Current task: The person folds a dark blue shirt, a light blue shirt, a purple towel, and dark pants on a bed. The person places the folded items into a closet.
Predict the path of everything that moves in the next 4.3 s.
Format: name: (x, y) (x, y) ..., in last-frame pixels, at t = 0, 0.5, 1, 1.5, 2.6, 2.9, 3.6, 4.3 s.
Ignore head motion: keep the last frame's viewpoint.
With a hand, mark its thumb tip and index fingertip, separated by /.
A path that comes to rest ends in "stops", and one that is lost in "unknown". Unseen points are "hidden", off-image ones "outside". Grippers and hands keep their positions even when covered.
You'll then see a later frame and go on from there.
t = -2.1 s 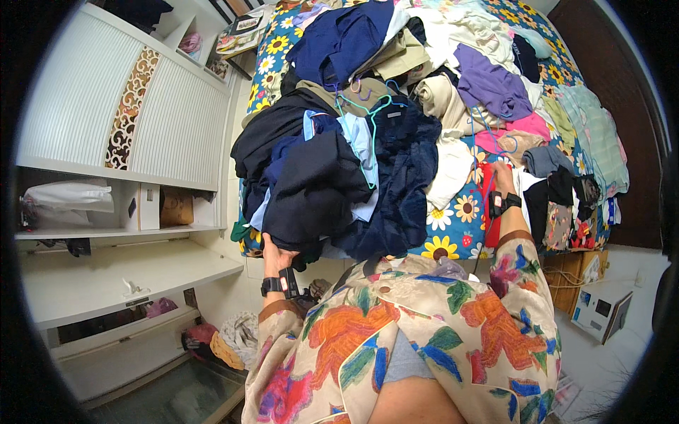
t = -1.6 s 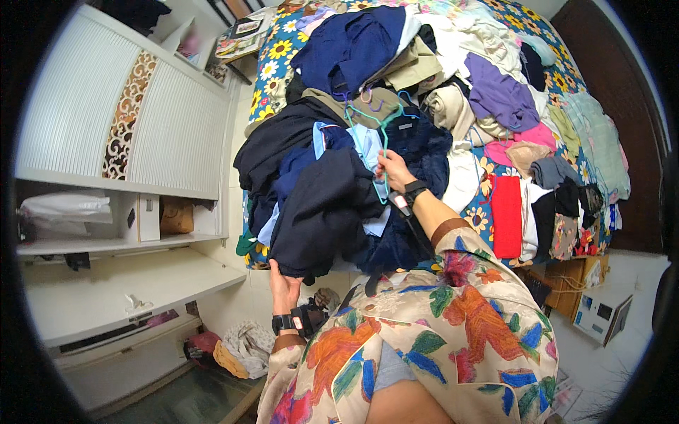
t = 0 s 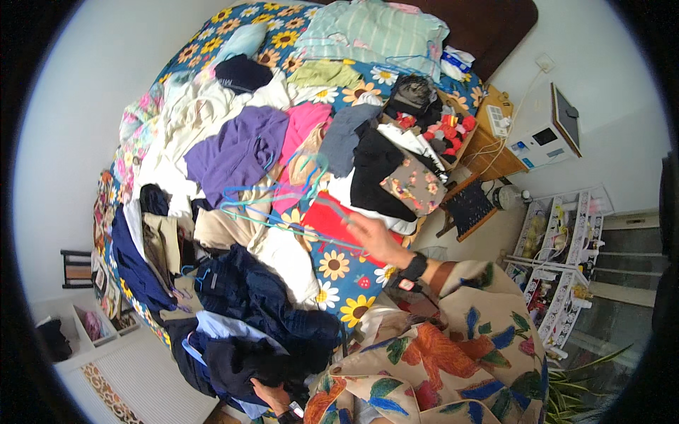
teal and blue clothes hangers: (300, 207) (436, 22) hidden hidden hidden hidden hidden hidden
light blue clothes hanger: hidden (266, 159) (266, 159) hidden outside outside (366, 176) (444, 23)
purple knit garment: (240, 148) (240, 148) (240, 148) (237, 154) outside outside (283, 358) (283, 333)
dark navy pants: (255, 366) (268, 355) (265, 356) (273, 369) outside stops
left hand: (246, 378)/(253, 372) (256, 363)/(225, 358) (269, 370)/(240, 367) (271, 411)/(273, 402) (244, 375)/(206, 381) (249, 379)/(242, 370) (236, 356)/(243, 348) (229, 379)/(234, 367)
right hand: (352, 227)/(351, 221) (478, 43)/(479, 31) (337, 162)/(328, 158) (264, 162)/(266, 165) (299, 390)/(276, 391) (341, 395)/(328, 399) (409, 173)/(406, 169) (481, 14)/outside

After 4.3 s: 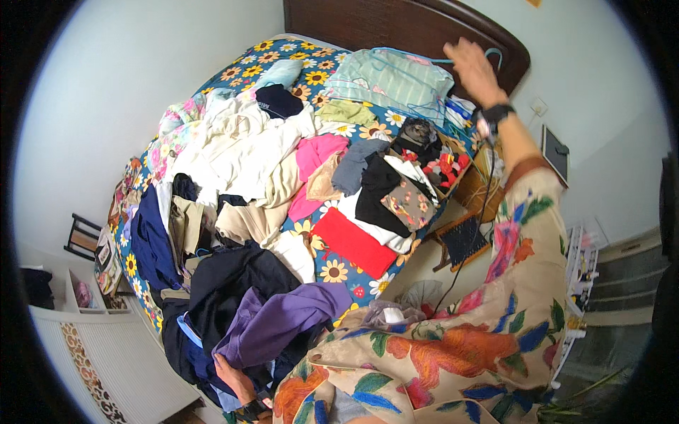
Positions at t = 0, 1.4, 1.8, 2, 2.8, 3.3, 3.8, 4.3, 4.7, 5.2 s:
purple knit garment: (278, 320) (187, 380) (196, 379) (198, 376) (186, 423) (226, 356) (217, 352) (245, 335) (270, 323) (275, 336)
left hand: (215, 355)/(222, 349) (153, 384)/(150, 373) (173, 387)/(165, 381) (181, 389)/(181, 382) outside (221, 373)/(217, 369) (239, 361)/(236, 357) (253, 338)/(231, 314) (267, 314)/(261, 302) (257, 371)/(257, 350)
right hand: (463, 66)/(454, 50) (151, 310)/(153, 312) (135, 321)/(133, 326) (135, 326)/(132, 324) (177, 336)/(182, 327) (252, 276)/(250, 270) (240, 347)/(243, 338) (268, 347)/(266, 341) (282, 309)/(273, 306) (274, 287)/(257, 281)

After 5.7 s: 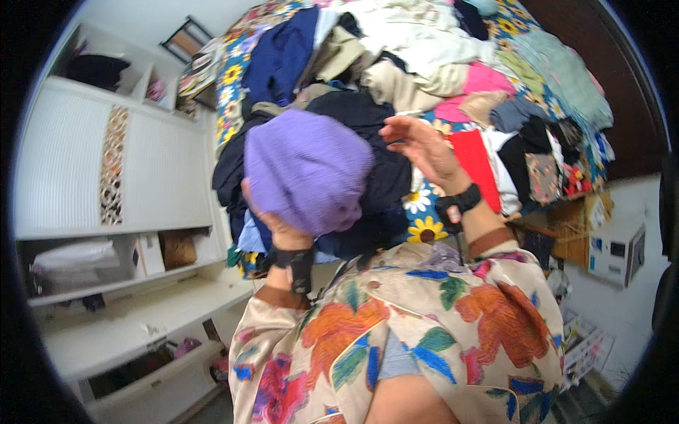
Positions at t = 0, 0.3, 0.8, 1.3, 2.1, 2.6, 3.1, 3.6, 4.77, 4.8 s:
purple knit garment: (308, 170) (321, 168) (326, 143) (333, 64) (326, 85) (316, 109) (341, 116) (318, 177) (322, 195) (324, 194)
left hand: (282, 192)/(295, 170) (270, 174)/(288, 151) (262, 169)/(265, 170) (354, 150)/(360, 148) (243, 138)/(269, 120) (242, 153)/(248, 143) (245, 162)/(255, 150) (217, 216)/(214, 206) (251, 205)/(243, 206) (260, 209)/(253, 210)
right hand: (409, 130)/(385, 122) (369, 167)/(353, 153) (377, 35)/(349, 38) outside outside outside outside (450, 57)/(445, 45) (366, 136)/(363, 122) (363, 146)/(359, 138)

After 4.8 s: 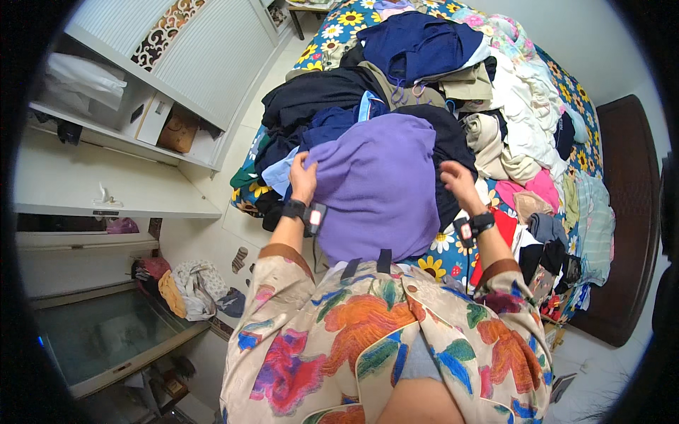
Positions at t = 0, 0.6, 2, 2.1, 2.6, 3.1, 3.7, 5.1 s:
purple knit garment: (377, 185) (386, 174) (372, 187) (364, 186) (372, 184) (370, 192) (368, 194) (422, 342)
left hand: (310, 156)/(300, 152) (342, 171)/(343, 167) (275, 176)/(270, 176) (250, 174)/(245, 170) (362, 154)/(354, 143) (367, 181)/(368, 171) (321, 163)/(318, 155) outside
right hand: (444, 174)/(443, 164) (356, 168)/(352, 166) (416, 144)/(421, 148) (415, 147)/(418, 149) (441, 146)/(438, 140) (427, 163)/(424, 161) (430, 161)/(427, 160) (550, 231)/(533, 204)

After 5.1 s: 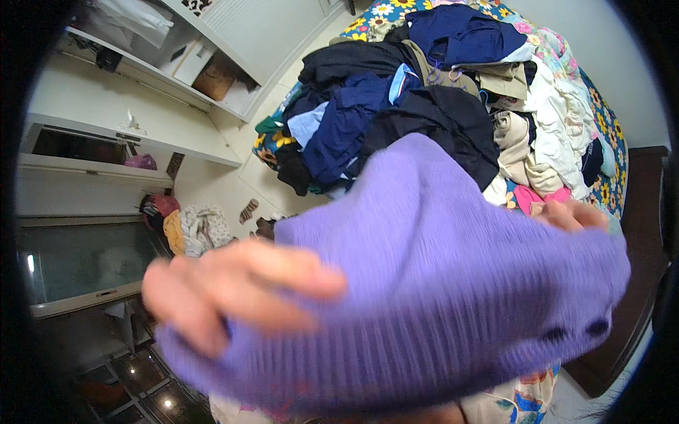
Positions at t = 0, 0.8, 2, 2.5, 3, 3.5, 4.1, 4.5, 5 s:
purple knit garment: (408, 281) (345, 179) (275, 236) stops
dark navy pants: (435, 122) (435, 122) (435, 122) (435, 122) (479, 144) (469, 145) (516, 184) (482, 197) (455, 192)
left hand: (194, 315)/(209, 294) (179, 209)/(177, 187) (297, 207)/(298, 200) (382, 131)/(374, 113) (350, 125)/(359, 127) (203, 112)/(228, 97) (346, 172)/(344, 158) (414, 215)/(412, 180) (410, 208)/(416, 208)
right hand: (557, 202)/(543, 169) (512, 154)/(484, 138) (474, 166)/(471, 168) (460, 241)/(457, 242) (448, 224)/(442, 227) (471, 191)/(465, 187) (593, 188)/(591, 172) (396, 229)/(400, 227) (405, 248)/(405, 252)

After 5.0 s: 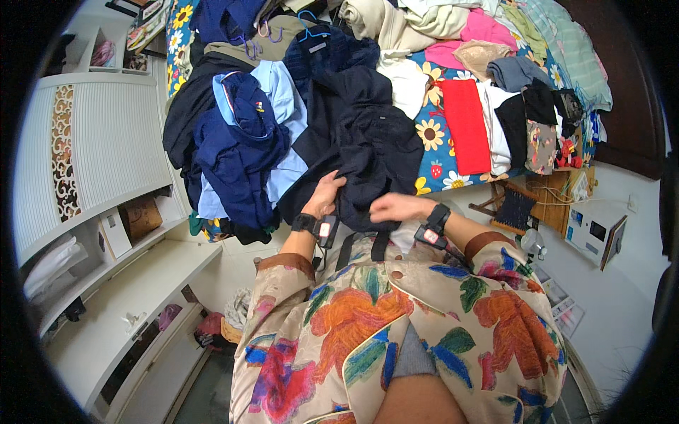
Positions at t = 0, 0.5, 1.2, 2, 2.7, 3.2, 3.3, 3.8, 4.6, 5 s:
dark navy pants: (359, 143) (347, 153) (436, 147) (479, 153) (332, 138) (323, 141) (326, 141) (335, 135) (287, 164) (235, 176)
left hand: (347, 177)/(353, 170) (326, 200)/(324, 192) (346, 175)/(321, 157) (270, 69)/(308, 44) (250, 214)/(266, 207) (260, 207)/(278, 208) (261, 204)/(278, 205) (270, 213)/(277, 209) (295, 247)/(286, 208) (216, 216)/(216, 209)
right hand: (373, 219)/(377, 220) (390, 151)/(393, 142) (559, 169)/(564, 148) (656, 268)/(651, 262) (435, 98)/(428, 94) (351, 155)/(349, 154) (350, 161)/(349, 161) (381, 154)/(377, 155) (327, 192)/(305, 180) (216, 140)/(214, 137)

